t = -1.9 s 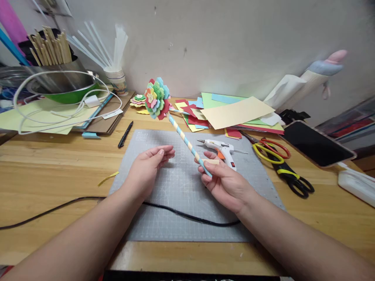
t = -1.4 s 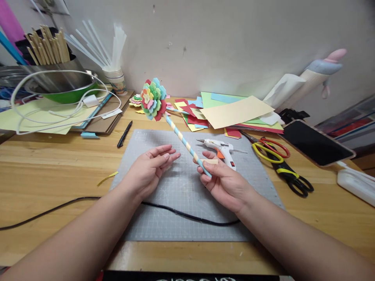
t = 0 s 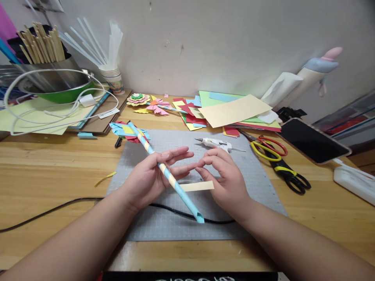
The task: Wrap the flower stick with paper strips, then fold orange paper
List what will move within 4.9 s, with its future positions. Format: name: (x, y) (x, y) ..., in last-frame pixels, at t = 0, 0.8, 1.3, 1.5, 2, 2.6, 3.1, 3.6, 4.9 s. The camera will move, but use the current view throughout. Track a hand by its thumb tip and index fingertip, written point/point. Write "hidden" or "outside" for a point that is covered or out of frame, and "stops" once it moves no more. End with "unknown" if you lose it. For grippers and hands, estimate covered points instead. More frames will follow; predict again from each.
paper flower on blue stick with cream spiral strip: (155, 156) (156, 157) (155, 157) (155, 157) (155, 158) (145, 152) (136, 144) (137, 134) (118, 132)
left hand: (170, 156)/(187, 149) (172, 157)/(189, 152) (172, 157)/(189, 152) (172, 157)/(189, 152) (167, 156)/(188, 149) (162, 155)/(179, 146) (164, 150)/(175, 146) (157, 140)/(164, 146) (144, 140)/(149, 146)
right hand: (201, 167)/(200, 168) (200, 168)/(197, 171) (201, 167)/(198, 170) (201, 166)/(200, 169) (203, 157)/(203, 161) (209, 149)/(217, 169) (186, 182)/(182, 191) (193, 169)/(189, 171) (216, 151)/(204, 165)

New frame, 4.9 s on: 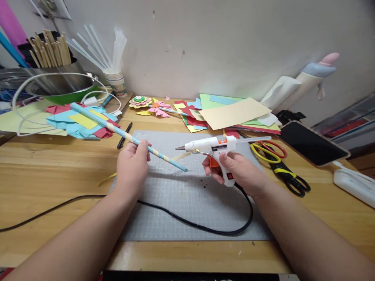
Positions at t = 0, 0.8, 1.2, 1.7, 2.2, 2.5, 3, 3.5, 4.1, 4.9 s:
paper flower on blue stick with cream spiral strip: (122, 133) (121, 136) (122, 137) (120, 136) (117, 136) (117, 136) (121, 136) (131, 136) (138, 144) (147, 143)
left hand: (147, 141)/(151, 148) (144, 139)/(149, 147) (144, 139)/(148, 146) (142, 140)/(146, 146) (141, 139)/(145, 145) (140, 138)/(144, 145) (142, 138)/(146, 145) (150, 138)/(155, 145) (163, 144)/(166, 148) (161, 145)/(162, 155)
right hand: (217, 153)/(205, 167) (209, 158)/(209, 175) (207, 158)/(211, 176) (209, 153)/(214, 172) (212, 150)/(217, 169) (213, 148)/(216, 166) (208, 148)/(207, 164) (201, 167)/(200, 164) (202, 167)/(198, 160) (209, 159)/(207, 168)

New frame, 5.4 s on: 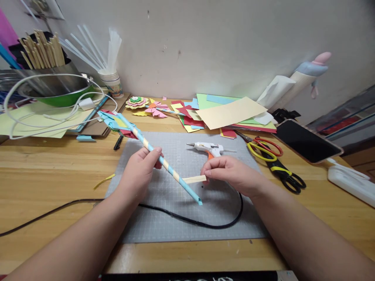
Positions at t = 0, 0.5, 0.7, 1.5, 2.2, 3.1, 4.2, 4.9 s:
paper flower on blue stick with cream spiral strip: (145, 143) (142, 142) (142, 141) (144, 144) (126, 141) (135, 134) (133, 135) (136, 137)
left hand: (161, 148)/(161, 158) (161, 148)/(159, 160) (161, 149)/(159, 160) (161, 150)/(155, 163) (145, 143)/(144, 155) (156, 142)/(157, 144) (157, 143)/(158, 145) (156, 143)/(154, 146)
right hand: (205, 175)/(207, 182) (203, 179)/(208, 184) (201, 182)/(208, 186) (192, 201)/(193, 205) (182, 197)/(187, 164) (191, 176)/(198, 151) (190, 175)/(199, 150) (195, 174)/(207, 148)

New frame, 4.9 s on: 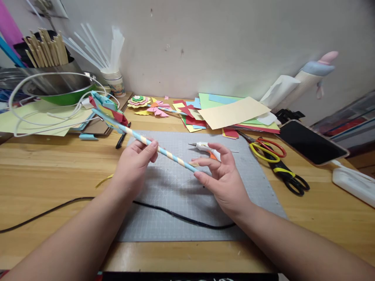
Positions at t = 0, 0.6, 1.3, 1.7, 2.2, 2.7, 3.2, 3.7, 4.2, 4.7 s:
paper flower on blue stick with cream spiral strip: (138, 136) (137, 136) (140, 141) (142, 144) (135, 144) (139, 145) (140, 145) (136, 141) (142, 137) (147, 135)
left hand: (158, 142)/(155, 145) (161, 144)/(158, 146) (163, 146)/(162, 152) (164, 147)/(164, 154) (165, 147)/(165, 156) (166, 147)/(166, 157) (164, 146)/(161, 153) (165, 146)/(161, 149) (164, 147)/(166, 149) (171, 151)/(168, 155)
right hand: (196, 174)/(209, 148) (198, 168)/(210, 147) (202, 168)/(218, 148) (203, 169)/(219, 152) (206, 166)/(220, 155) (206, 171)/(214, 162) (201, 169)/(203, 156) (194, 171)/(193, 171) (190, 177)/(187, 186) (185, 188)/(185, 194)

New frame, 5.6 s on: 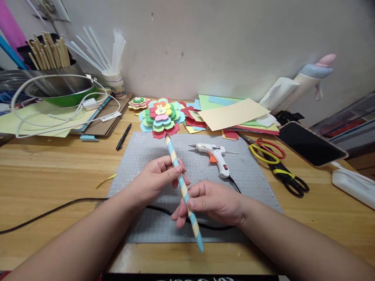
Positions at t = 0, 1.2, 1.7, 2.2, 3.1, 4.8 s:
paper flower on blue stick with cream spiral strip: (172, 151) (172, 151) (173, 160) (172, 160) (173, 160) (242, 125)
left hand: (186, 168)/(184, 171) (173, 151)/(179, 152) (172, 150)/(175, 149) (171, 148)/(178, 152) (173, 153)/(174, 159) (195, 168)/(196, 171)
right hand: (188, 205)/(183, 217) (182, 189)/(180, 197) (180, 191)/(177, 195) (178, 195)/(176, 196) (180, 196)/(176, 198) (229, 143)/(224, 145)

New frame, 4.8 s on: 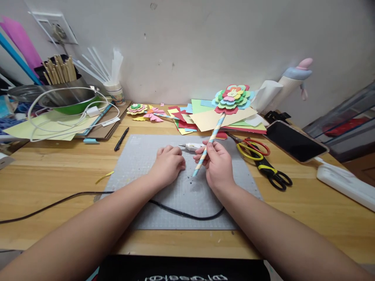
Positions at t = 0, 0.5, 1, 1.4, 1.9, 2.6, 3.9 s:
paper flower on blue stick with cream spiral strip: (219, 125) (213, 124) (181, 137) (162, 155) (170, 148) (177, 140) (182, 145)
left hand: (184, 166)/(185, 169) (110, 212)/(104, 213) (150, 180)/(145, 180) (162, 147)/(165, 151) (160, 149)/(163, 149) (163, 156)/(165, 171) (172, 165)/(171, 162)
right hand: (208, 141)/(206, 144) (203, 145)/(200, 147) (181, 161)/(177, 164) (166, 181)/(165, 185) (171, 171)/(169, 175) (178, 162)/(179, 167) (175, 165)/(175, 168)

